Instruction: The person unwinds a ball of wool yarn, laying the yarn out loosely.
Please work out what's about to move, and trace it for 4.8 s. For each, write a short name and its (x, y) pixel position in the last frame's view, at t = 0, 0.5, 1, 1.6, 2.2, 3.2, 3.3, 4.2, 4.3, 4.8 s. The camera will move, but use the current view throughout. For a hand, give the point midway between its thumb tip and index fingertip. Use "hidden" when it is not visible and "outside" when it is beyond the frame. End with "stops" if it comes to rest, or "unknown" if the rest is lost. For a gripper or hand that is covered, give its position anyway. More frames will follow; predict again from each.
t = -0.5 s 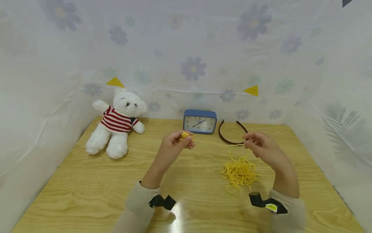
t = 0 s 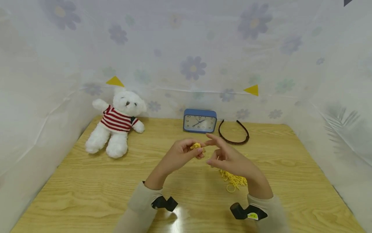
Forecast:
small yellow yarn ball: (197, 147) (194, 141) (192, 138) (190, 136) (199, 146) (192, 139) (192, 139) (182, 138) (185, 138) (192, 144)
left hand: (205, 148) (198, 142) (191, 137) (189, 137) (201, 149) (191, 139) (190, 138) (181, 135) (184, 137) (195, 140)
right hand: (209, 147) (217, 147) (266, 128) (283, 134) (238, 153) (244, 142) (256, 138) (273, 131) (263, 133) (238, 150)

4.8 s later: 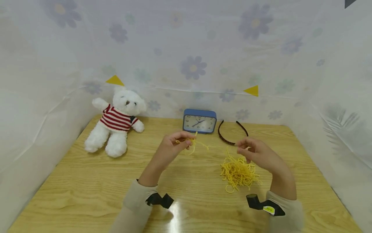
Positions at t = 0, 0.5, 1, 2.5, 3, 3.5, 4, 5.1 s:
small yellow yarn ball: (191, 144) (197, 151) (192, 144) (191, 144) (195, 146) (194, 144) (195, 141) (190, 142)
left hand: (195, 139) (201, 147) (195, 141) (195, 141) (197, 144) (195, 142) (193, 141) (188, 138)
right hand: (238, 149) (205, 148) (231, 141) (250, 138) (208, 143) (218, 142) (262, 128) (277, 136)

